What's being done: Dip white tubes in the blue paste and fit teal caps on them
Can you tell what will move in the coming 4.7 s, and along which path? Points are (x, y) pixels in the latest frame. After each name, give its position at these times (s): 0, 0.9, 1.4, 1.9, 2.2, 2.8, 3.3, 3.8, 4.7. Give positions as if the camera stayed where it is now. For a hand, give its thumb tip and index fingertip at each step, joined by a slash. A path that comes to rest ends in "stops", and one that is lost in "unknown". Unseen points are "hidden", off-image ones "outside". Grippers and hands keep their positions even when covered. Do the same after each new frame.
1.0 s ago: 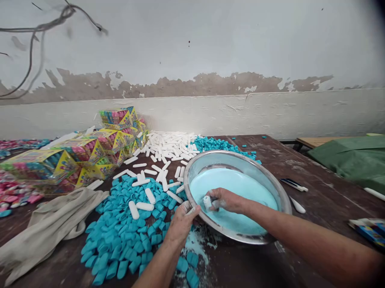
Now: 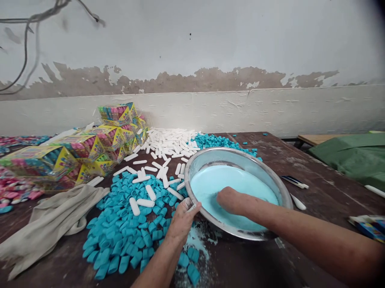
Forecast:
white plastic tube: (215, 196) (229, 193) (221, 191) (160, 234) (165, 252) (173, 223) (184, 244) (164, 253) (183, 282)
teal cap: hidden hidden hidden hidden hidden (191, 228) (194, 241) (198, 254) (197, 273)
left hand: (203, 201)/(203, 203) (233, 199)/(235, 199) (227, 196)/(229, 194) (167, 235)/(167, 242) (171, 257)/(173, 262) (179, 230)/(184, 227) (189, 250)/(191, 249) (169, 259)/(173, 259) outside
right hand: (221, 204)/(225, 208) (236, 199)/(230, 193) (242, 205)/(232, 198) (206, 251)/(204, 261) (195, 252)/(188, 250) (195, 230)/(196, 230) (198, 245)/(193, 241) (199, 252)/(201, 248) (195, 277)/(198, 274)

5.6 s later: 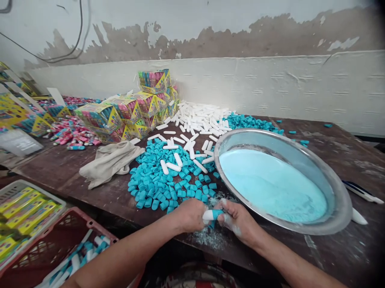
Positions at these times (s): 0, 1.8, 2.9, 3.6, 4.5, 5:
white plastic tube: hidden (166, 163) (262, 184) (243, 180) (252, 186) (245, 179)
left hand: (208, 222)/(203, 224) (167, 168)/(163, 168) (229, 183)/(223, 179) (235, 177)/(229, 180) stops
right hand: (214, 215)/(221, 219) (215, 229)/(211, 224) (267, 188)/(262, 189) (246, 187)/(242, 184) (252, 190)/(250, 191) (250, 185)/(246, 183)

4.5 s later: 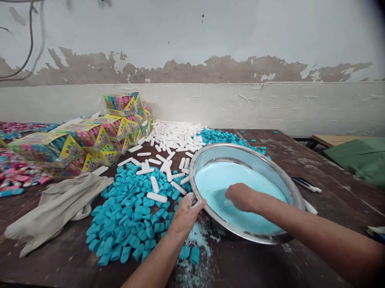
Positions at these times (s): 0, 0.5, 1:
white plastic tube: (228, 202) (220, 197) (238, 198)
left hand: (208, 198)/(205, 202) (207, 198)/(204, 200) (219, 204)/(212, 195)
right hand: (229, 205)/(228, 207) (225, 202)/(222, 201) (241, 203)/(239, 200)

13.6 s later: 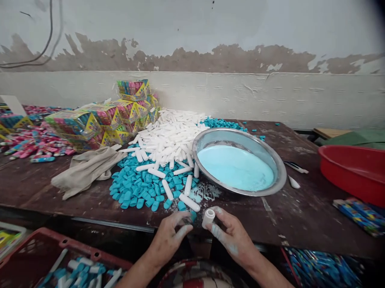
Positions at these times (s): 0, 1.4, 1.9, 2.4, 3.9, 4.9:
white plastic tube: (208, 218) (189, 192) (199, 200) (175, 202) (185, 233) (192, 230)
left hand: (191, 227)/(194, 217) (176, 192)/(180, 191) (173, 203)/(177, 202) (178, 201)/(181, 194) (186, 236)/(184, 245) unknown
right hand: (208, 221)/(205, 225) (188, 188)/(191, 189) (201, 202)/(194, 195) (191, 206)/(183, 201) (196, 224)/(200, 229) (196, 225)/(208, 235)

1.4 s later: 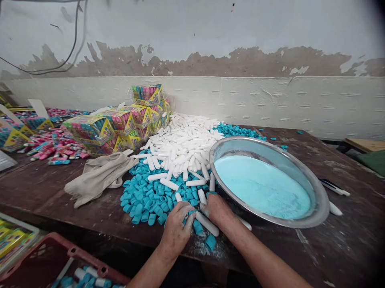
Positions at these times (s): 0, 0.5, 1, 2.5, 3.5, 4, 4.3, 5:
white plastic tube: (205, 209) (221, 226) (192, 225) (206, 268) (215, 265) (221, 257) (225, 261) (225, 258)
teal cap: hidden hidden hidden (220, 260) (226, 262) (232, 254) (240, 255) (234, 253)
left hand: (193, 212)/(197, 210) (190, 226)/(194, 224) (197, 225)/(199, 214) (209, 274)/(205, 284) unknown
right hand: (203, 204)/(207, 205) (223, 228)/(215, 218) (210, 230)/(201, 224) (220, 258)/(224, 264) (221, 261)/(235, 274) (230, 254)/(238, 266) (241, 255)/(243, 265) (239, 252)/(231, 254)

